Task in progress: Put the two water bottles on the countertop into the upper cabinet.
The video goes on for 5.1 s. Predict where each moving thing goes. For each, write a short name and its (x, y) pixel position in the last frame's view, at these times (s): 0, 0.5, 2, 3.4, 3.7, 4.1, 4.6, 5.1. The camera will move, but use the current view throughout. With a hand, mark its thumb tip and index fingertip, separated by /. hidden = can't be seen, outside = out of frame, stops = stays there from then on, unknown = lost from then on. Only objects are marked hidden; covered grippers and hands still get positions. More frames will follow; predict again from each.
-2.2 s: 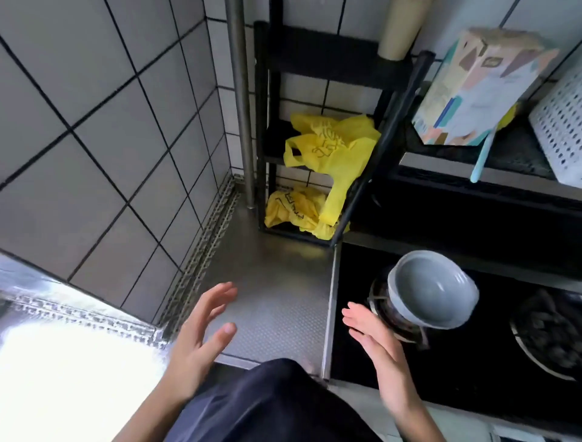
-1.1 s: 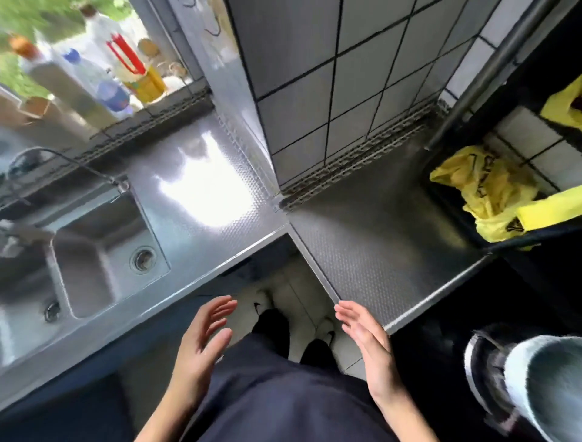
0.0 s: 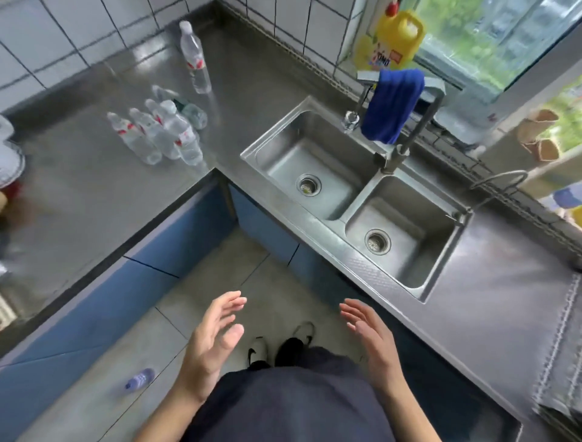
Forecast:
clear water bottle with red-and-white label: (135, 140) (135, 140) (125, 131) (175, 161) (216, 152) (254, 194) (337, 272) outside
clear water bottle with red-and-white label: (156, 135) (156, 135) (150, 131) (285, 176) (310, 191) (331, 275) (381, 418) outside
left hand: (241, 326)/(244, 295) (204, 215)/(202, 200) (135, 123)/(136, 141) (194, 179)/(175, 158) (227, 175)/(217, 155) (252, 220)/(255, 196) (326, 299)/(342, 264) outside
right hand: (352, 319)/(343, 298) (294, 199)/(286, 194) (139, 138)/(160, 125) (268, 186)/(283, 169) (291, 195)/(313, 185) (306, 268)/(340, 271) (352, 393)/(391, 411) outside

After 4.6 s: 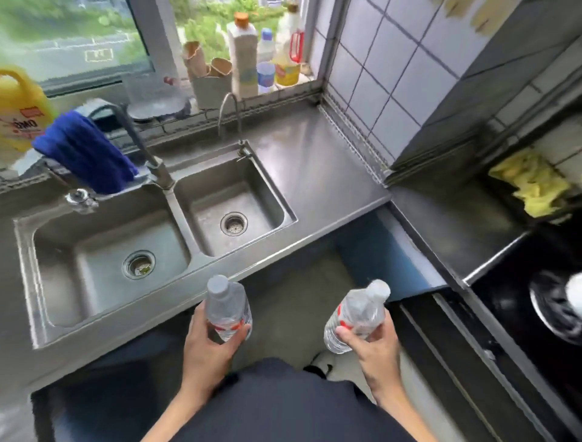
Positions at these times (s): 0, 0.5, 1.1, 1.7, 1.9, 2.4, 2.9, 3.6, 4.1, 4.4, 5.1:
clear water bottle with red-and-white label: (228, 311) (398, 273) (460, 181) outside outside hidden outside outside hidden hidden hidden
clear water bottle with red-and-white label: (356, 317) (502, 338) (525, 226) outside outside hidden outside outside hidden hidden hidden
left hand: (250, 332)/(225, 298) (401, 297)/(385, 265) (450, 205)/(454, 185) outside outside unknown
right hand: (335, 333)/(354, 307) (462, 342)/(496, 329) (491, 234)/(515, 230) outside outside unknown

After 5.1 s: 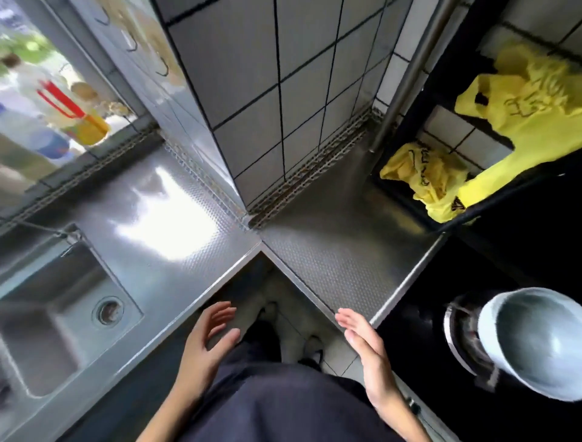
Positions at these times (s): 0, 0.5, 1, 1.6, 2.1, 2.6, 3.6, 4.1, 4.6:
left hand: (239, 333)/(235, 306) outside outside outside outside outside outside outside outside
right hand: (346, 333)/(339, 313) (260, 375)/(248, 361) outside outside outside outside outside outside outside

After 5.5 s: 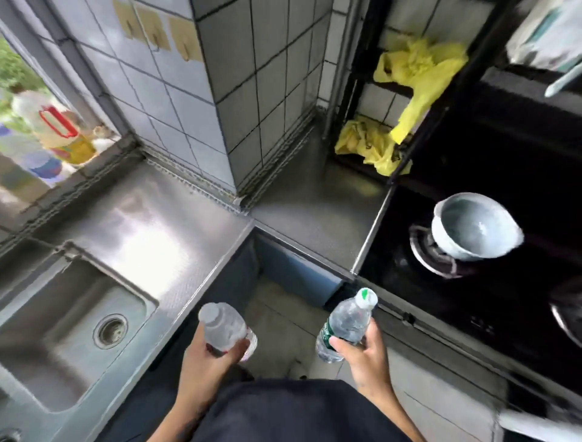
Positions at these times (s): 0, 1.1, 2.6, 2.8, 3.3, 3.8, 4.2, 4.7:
clear water bottle with red Chinese-lettered label: (227, 332) outside outside outside outside hidden hidden hidden
clear water bottle with green label: (346, 326) (459, 24) outside outside outside hidden hidden hidden
left hand: (248, 343)/(231, 324) (386, 33)/(383, 10) outside outside outside outside (319, 157)/(321, 148) (283, 208)/(286, 202)
right hand: (330, 341)/(344, 314) (432, 57)/(460, 31) outside outside outside outside (410, 188)/(409, 177) (363, 229)/(360, 223)

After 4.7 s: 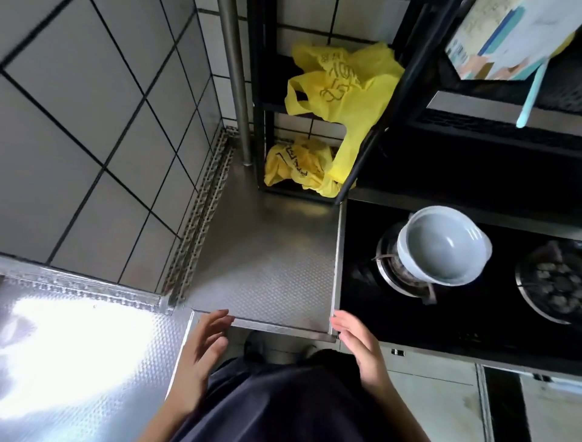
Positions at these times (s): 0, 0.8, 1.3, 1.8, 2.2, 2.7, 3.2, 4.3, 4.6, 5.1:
left hand: (228, 340)/(230, 317) outside outside outside unknown
right hand: (339, 333)/(331, 313) (312, 382)/(297, 373) outside outside outside unknown

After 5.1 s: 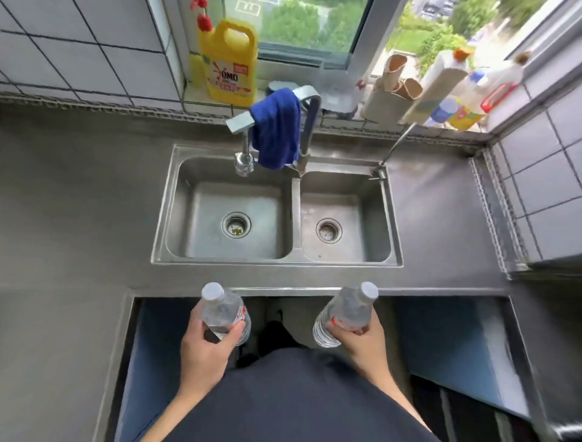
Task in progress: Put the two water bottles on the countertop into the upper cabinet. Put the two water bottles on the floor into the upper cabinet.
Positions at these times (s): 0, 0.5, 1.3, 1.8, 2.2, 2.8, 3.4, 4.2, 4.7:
clear water bottle with red-and-white label: (226, 314) (321, 316) (560, 360) outside hidden hidden hidden hidden hidden
clear water bottle with red-and-white label: (346, 315) (431, 368) outside outside hidden hidden hidden hidden hidden
left hand: (240, 325)/(220, 301) (333, 338)/(320, 301) (580, 389)/(564, 349) outside unknown
right hand: (325, 328)/(341, 304) (410, 375)/(429, 358) outside outside unknown

